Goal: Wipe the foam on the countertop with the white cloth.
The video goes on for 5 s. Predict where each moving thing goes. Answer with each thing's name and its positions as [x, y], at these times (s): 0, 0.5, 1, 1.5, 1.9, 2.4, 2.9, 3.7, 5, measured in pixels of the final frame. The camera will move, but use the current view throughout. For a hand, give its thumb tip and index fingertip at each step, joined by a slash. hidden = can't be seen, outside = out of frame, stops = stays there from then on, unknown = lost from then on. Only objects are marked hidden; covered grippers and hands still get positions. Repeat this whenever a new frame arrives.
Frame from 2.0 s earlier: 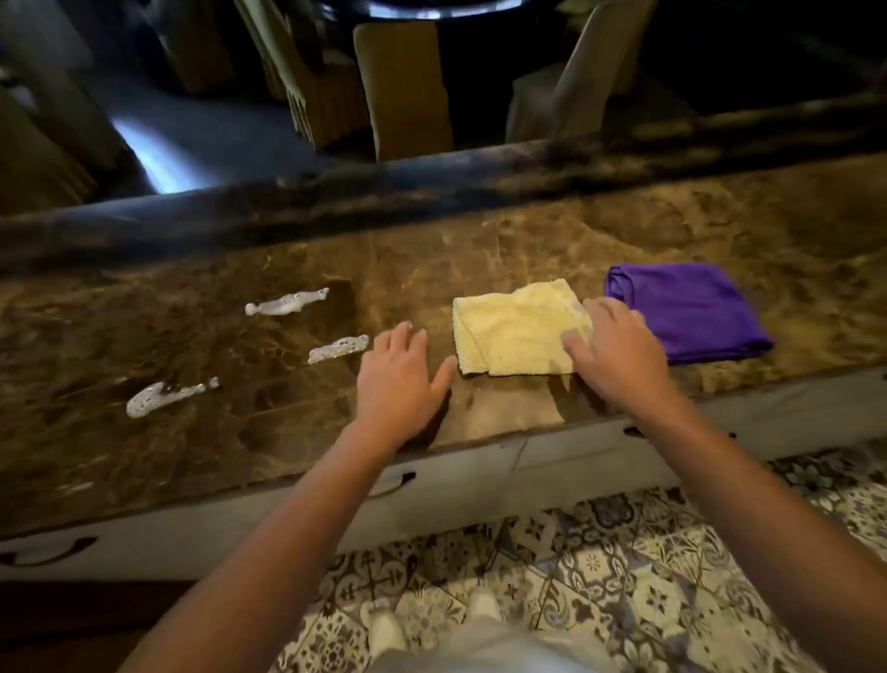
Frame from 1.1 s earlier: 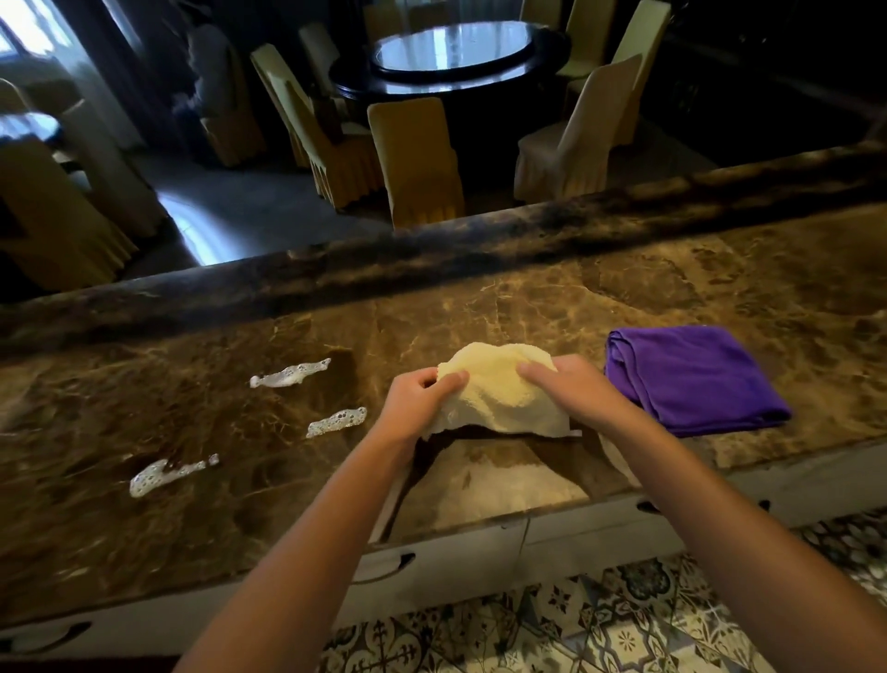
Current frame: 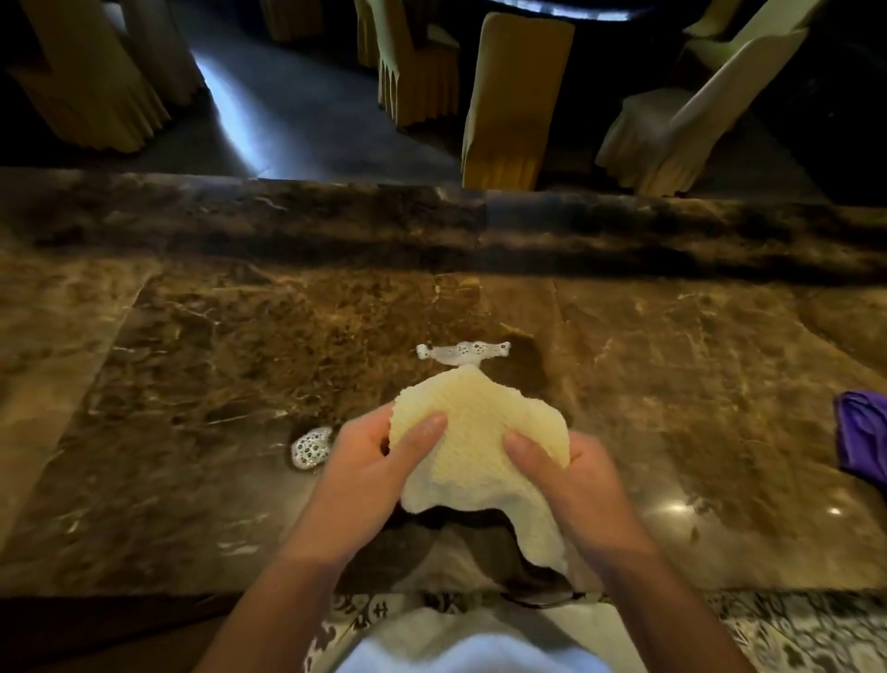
pale yellow-white cloth: [478, 451] [498, 383] [555, 345] [553, 330] [506, 323] [503, 367] [521, 448] [479, 423] [549, 456]
left hand: [443, 412]/[456, 406] [420, 361]/[435, 376] [275, 355]/[251, 335] [277, 342]/[248, 317] [272, 344]/[246, 318] [261, 345]/[241, 328] [227, 412]/[193, 388] stops
right hand: [503, 436]/[495, 436] [532, 348]/[518, 336] [542, 386]/[551, 377] [522, 321]/[531, 299] [475, 322]/[479, 297] [464, 376]/[471, 342] [486, 475]/[487, 427] [454, 450]/[439, 415] [564, 461]/[527, 446]

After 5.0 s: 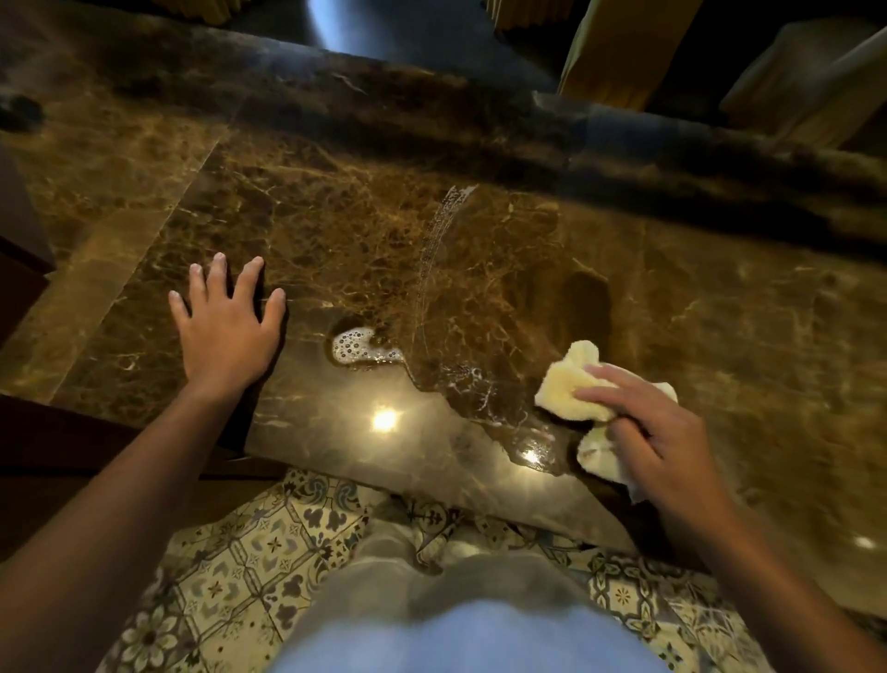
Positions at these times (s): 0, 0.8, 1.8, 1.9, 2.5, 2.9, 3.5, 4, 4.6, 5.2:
pale yellow-white cloth: [599, 407] [478, 313] [397, 374] [357, 397] [422, 298] [465, 364] [421, 274] [560, 352] [380, 375] [508, 201]
left hand: [275, 294]/[251, 263] [276, 294]/[252, 264] [242, 308]/[233, 269] [247, 313]/[236, 272] [244, 310]/[233, 270] [247, 312]/[233, 270] [247, 311]/[233, 270] [261, 304]/[236, 269] stops
right hand: [616, 415]/[578, 391] [459, 299]/[444, 277] [389, 357]/[385, 330] [333, 402]/[332, 370] [380, 314]/[396, 276] [428, 376]/[441, 340] [389, 290]/[389, 266] [562, 349]/[552, 317] [367, 394]/[343, 365] [502, 173]/[503, 159]

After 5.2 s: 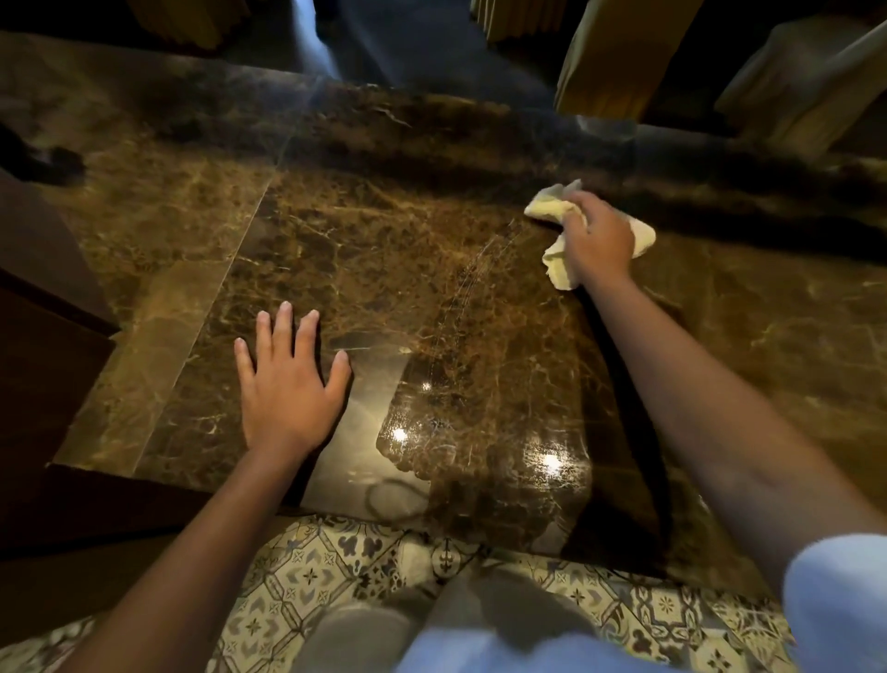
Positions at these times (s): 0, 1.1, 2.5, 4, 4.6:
pale yellow-white cloth: [575, 233] [565, 452] [590, 418] [473, 483] [636, 390]
right hand: [571, 207]/[568, 191] [569, 425]/[560, 399] [577, 461]/[586, 415] [472, 530]/[434, 509] [598, 416]/[589, 380]

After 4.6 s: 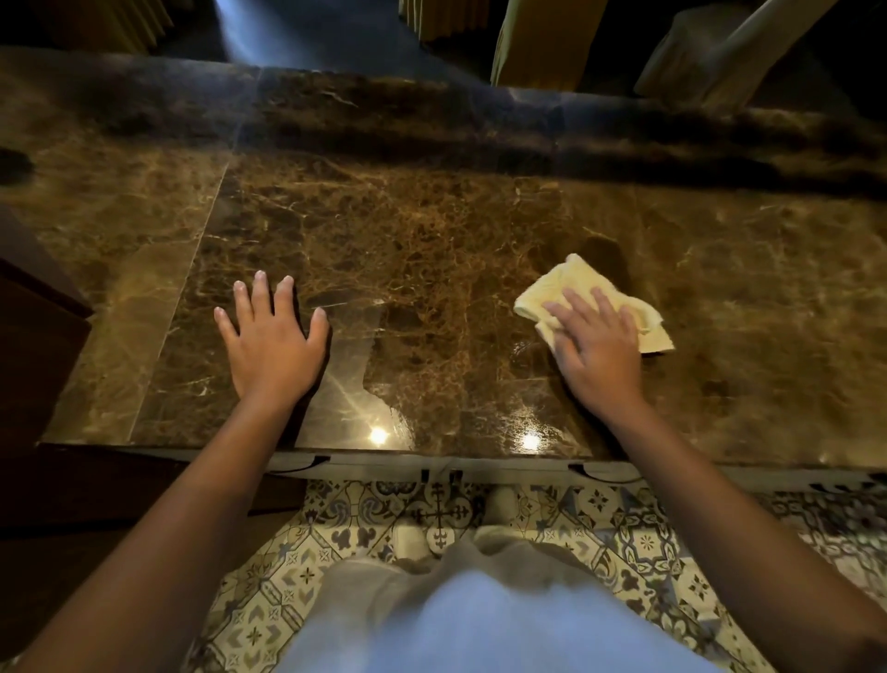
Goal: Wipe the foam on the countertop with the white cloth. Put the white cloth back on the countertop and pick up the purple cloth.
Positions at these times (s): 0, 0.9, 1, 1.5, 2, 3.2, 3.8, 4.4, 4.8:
pale yellow-white cloth: [585, 307] [630, 399] [594, 408] [462, 256] [465, 466] outside outside outside outside
left hand: [316, 312]/[280, 282] [318, 319]/[285, 289] [317, 319]/[284, 289] [317, 341]/[289, 305] [322, 354]/[311, 332] outside outside outside outside
right hand: [556, 333]/[546, 306] [632, 410]/[612, 383] [589, 431]/[566, 404] [462, 259]/[442, 241] [487, 432]/[453, 432] outside outside outside outside

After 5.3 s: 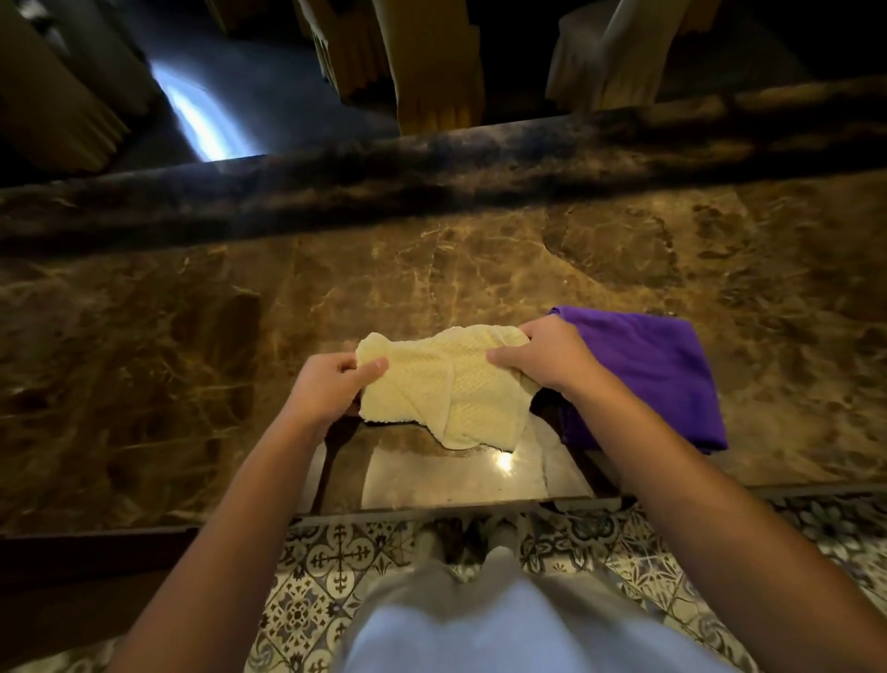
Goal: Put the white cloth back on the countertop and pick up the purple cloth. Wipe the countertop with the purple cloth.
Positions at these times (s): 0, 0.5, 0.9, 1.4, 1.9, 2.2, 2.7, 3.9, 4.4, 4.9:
pale yellow-white cloth: [446, 386] [441, 359] stops
folded purple cloth: [647, 375] [647, 375] [624, 380] [627, 370] [498, 375] [307, 472] [97, 595] [146, 404] [180, 362] [152, 275]
left hand: [382, 362]/[380, 378] [382, 349]/[356, 331] [576, 336]/[525, 324] [614, 323]/[585, 328] [465, 353]/[472, 341] [231, 464]/[267, 428] outside/[56, 549] outside outside outside
right hand: [487, 355]/[512, 363] [581, 314]/[595, 308] [684, 355]/[733, 363] [661, 350]/[681, 367] [529, 343]/[515, 330] [335, 425]/[325, 432] [110, 564]/[109, 551] [77, 471]/[119, 426] [126, 361]/[160, 324] [99, 276]/[136, 253]

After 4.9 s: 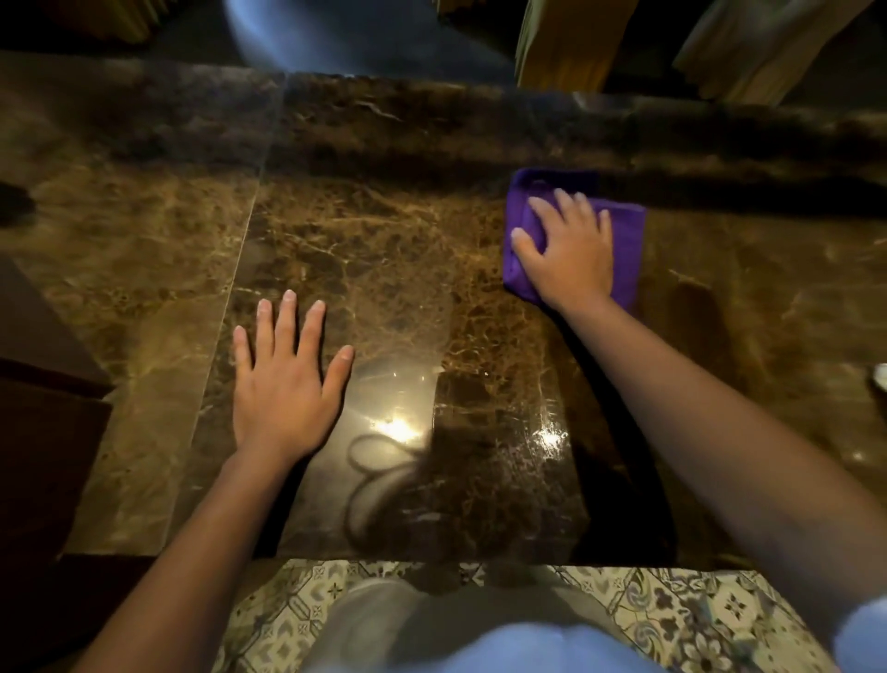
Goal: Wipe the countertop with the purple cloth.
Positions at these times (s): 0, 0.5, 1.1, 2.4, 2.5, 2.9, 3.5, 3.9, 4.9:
folded purple cloth: [574, 241] [509, 420] [578, 294] [561, 344] [571, 409] [602, 532] [458, 272] [470, 537] [766, 470]
left hand: [343, 347]/[311, 301] [342, 349]/[313, 305] [354, 377]/[317, 334] [354, 389]/[314, 345] [358, 394]/[319, 349] [357, 443]/[326, 371] [338, 425]/[323, 369] [312, 422]/[279, 371] [377, 421]/[348, 368]
right hand: [519, 232]/[536, 206] [459, 447]/[452, 389] [518, 304]/[527, 256] [492, 357]/[504, 299] [499, 423]/[508, 356] [529, 548]/[532, 468] [396, 283]/[402, 241] [410, 580]/[397, 511] [694, 457]/[703, 402]

